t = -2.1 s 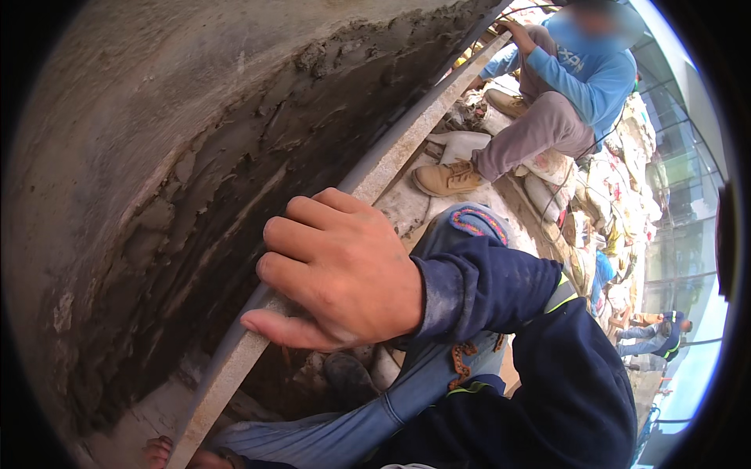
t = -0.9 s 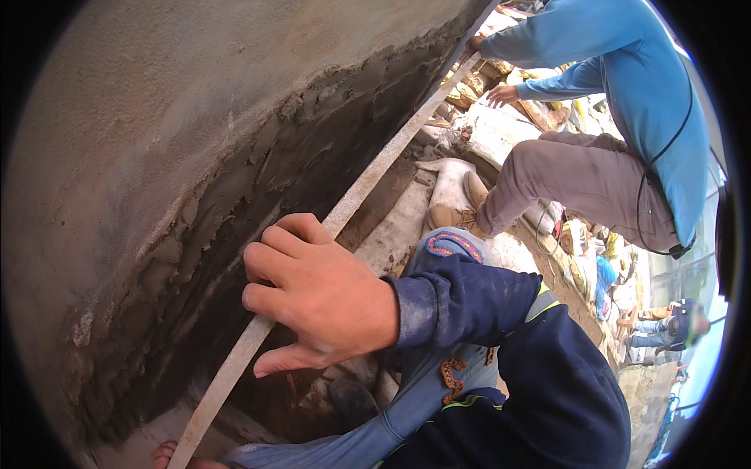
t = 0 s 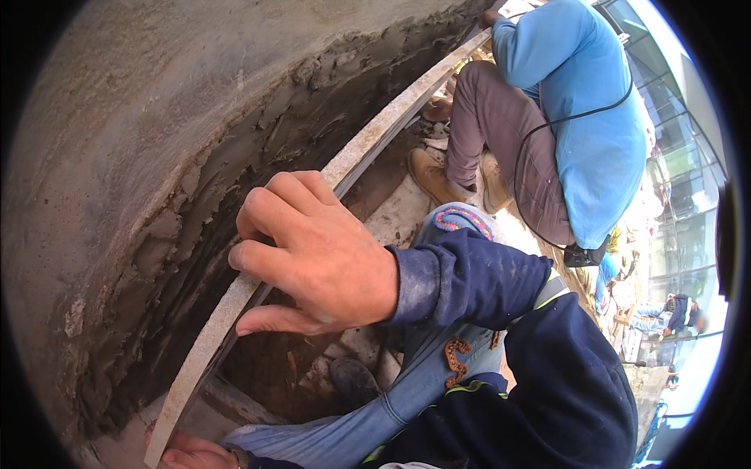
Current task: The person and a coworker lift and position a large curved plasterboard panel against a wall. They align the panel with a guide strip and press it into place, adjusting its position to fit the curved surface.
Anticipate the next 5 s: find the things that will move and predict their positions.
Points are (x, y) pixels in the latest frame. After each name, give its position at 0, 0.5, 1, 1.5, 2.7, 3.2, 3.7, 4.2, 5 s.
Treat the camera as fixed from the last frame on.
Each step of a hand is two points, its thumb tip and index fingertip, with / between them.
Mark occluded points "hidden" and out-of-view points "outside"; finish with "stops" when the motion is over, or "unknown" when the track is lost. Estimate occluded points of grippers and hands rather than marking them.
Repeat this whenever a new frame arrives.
large dark gray panel with pale edges: (343, 174) (362, 151) (363, 157) (278, 284) (352, 180) (349, 183) (355, 179) (352, 166) (349, 172)
left hand: (159, 454)/(141, 421) (159, 457)/(140, 420) (163, 463)/(140, 430) outside/(154, 441) outside/(158, 451) outside/(141, 443) outside/(148, 442) (173, 467)/(142, 435) (169, 465)/(140, 437)
right hand: (263, 331)/(257, 269) (265, 325)/(271, 238) (269, 337)/(276, 250) (273, 345)/(292, 260) (275, 344)/(286, 274) (276, 340)/(285, 270) (278, 339)/(288, 265) (268, 329)/(279, 252) (256, 335)/(267, 253)

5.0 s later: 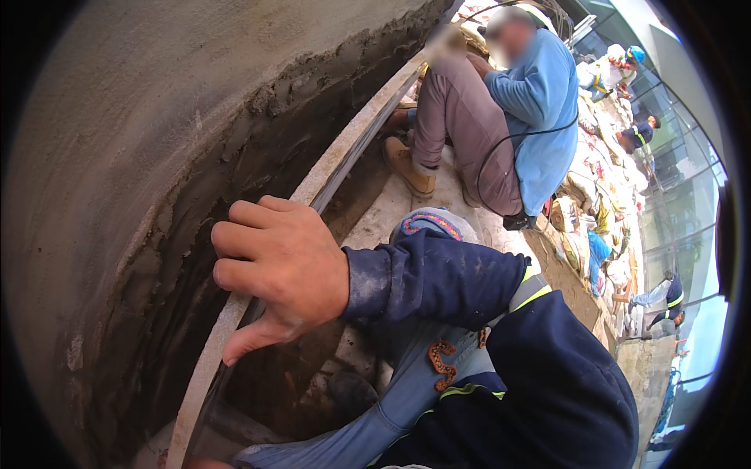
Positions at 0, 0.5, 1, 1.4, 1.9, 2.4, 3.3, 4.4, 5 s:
large dark gray panel with pale edges: (317, 193) (239, 338) (233, 297) (312, 185) (311, 185) (303, 181) (297, 189) stops
left hand: outside/(151, 464) outside/(173, 451) outside/(150, 440) outside/(155, 440) outside/(158, 440) (161, 467)/(139, 448) (152, 453)/(143, 436) stops
right hand: (243, 357)/(243, 281) (270, 344)/(262, 269) (220, 342)/(223, 273) (226, 337)/(234, 268) (228, 336)/(231, 269) (214, 331)/(216, 268) (213, 318)/(198, 261) (207, 308)/(204, 259) (208, 309)/(208, 261)

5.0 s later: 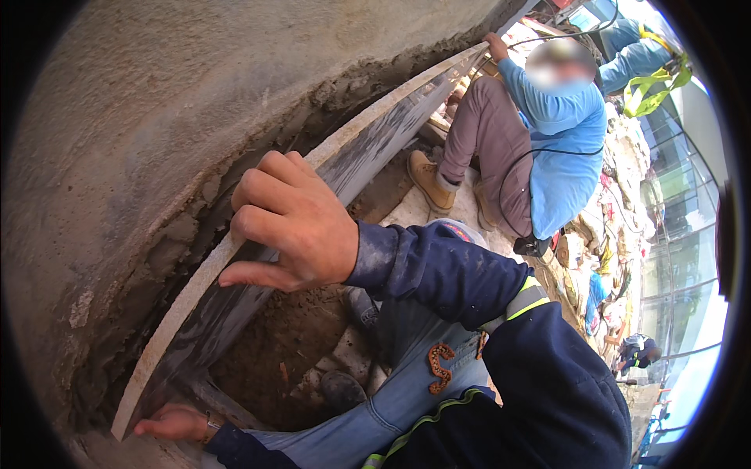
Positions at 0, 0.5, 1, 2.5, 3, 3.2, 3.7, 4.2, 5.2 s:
large dark gray panel with pale edges: (336, 179) (336, 184) (335, 180) (218, 312) (254, 267) (234, 302) (197, 342) (267, 270) (224, 297)
left hand: (132, 424)/(123, 402) (131, 419)/(123, 399) (135, 426)/(124, 405) (144, 431)/(127, 411) (154, 398)/(148, 377) (154, 402)/(148, 379) (144, 412)/(136, 393) (141, 416)/(112, 390) (146, 415)/(137, 382)
right hand: (235, 285)/(247, 237) (235, 292)/(248, 240) (238, 294)/(249, 242) (238, 275)/(238, 217) (242, 294)/(257, 227) (246, 281)/(254, 221) (249, 241)/(256, 198) (410, 170)/(413, 148) unknown

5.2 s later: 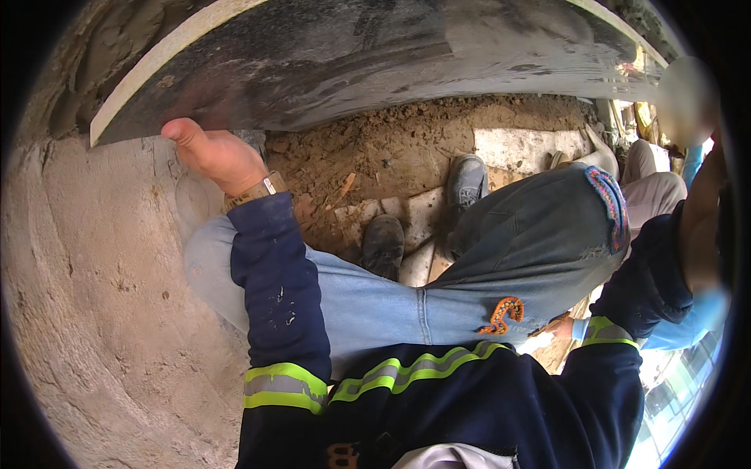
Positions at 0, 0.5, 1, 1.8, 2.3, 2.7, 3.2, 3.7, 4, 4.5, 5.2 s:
large dark gray panel with pale edges: (387, 53) (350, 60) (341, 66) (423, 53) (379, 51) (450, 55) (467, 56) (388, 49) (460, 55) (467, 53) (427, 55)
left hand: (163, 135)/(180, 102) (163, 129)/(172, 97) (154, 144)/(148, 119) (146, 144)/(137, 118) (152, 145)/(140, 123) (147, 148)/(141, 117) (148, 149)/(142, 132) (146, 149)/(131, 133) (150, 152)/(144, 127) (149, 149)/(155, 137) (154, 145)/(160, 131)

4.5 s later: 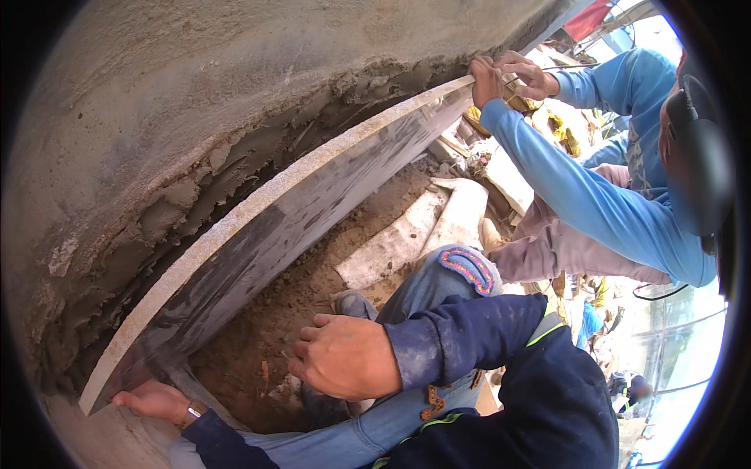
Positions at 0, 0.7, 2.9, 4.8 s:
large dark gray panel with pale edges: (282, 223) (244, 255) (293, 232) (566, 23)
left hand: (110, 395)/(107, 380) (113, 393)/(109, 375) (332, 186)/(360, 161) outside
right hand: (316, 378)/(309, 364) (329, 382)/(316, 365) (386, 153)/(397, 122) (530, 432)/(527, 417)

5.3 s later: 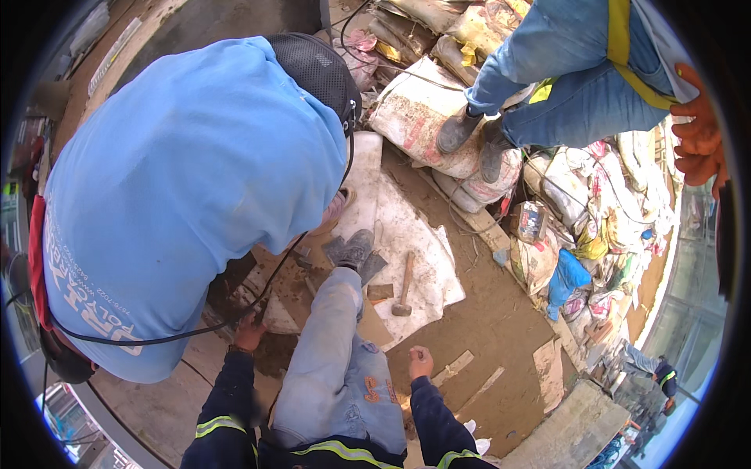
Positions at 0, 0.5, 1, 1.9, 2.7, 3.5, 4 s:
large dark gray panel with pale edges: (223, 23) (223, 23) (260, 119) (237, 139) (263, 120) (261, 133) (268, 111)
left hand: (267, 327)/(254, 313) (330, 347)/(328, 346) (389, 328)/(387, 328) (262, 113)/(253, 114) (249, 140)/(227, 118) (255, 130)/(231, 116) (246, 114)/(234, 114)
right hand: (412, 347)/(414, 347) (372, 139)/(375, 131) (297, 66)/(296, 58) (296, 62)/(292, 54) (296, 63)/(296, 56) (298, 63)/(302, 52) (302, 62)/(303, 51)

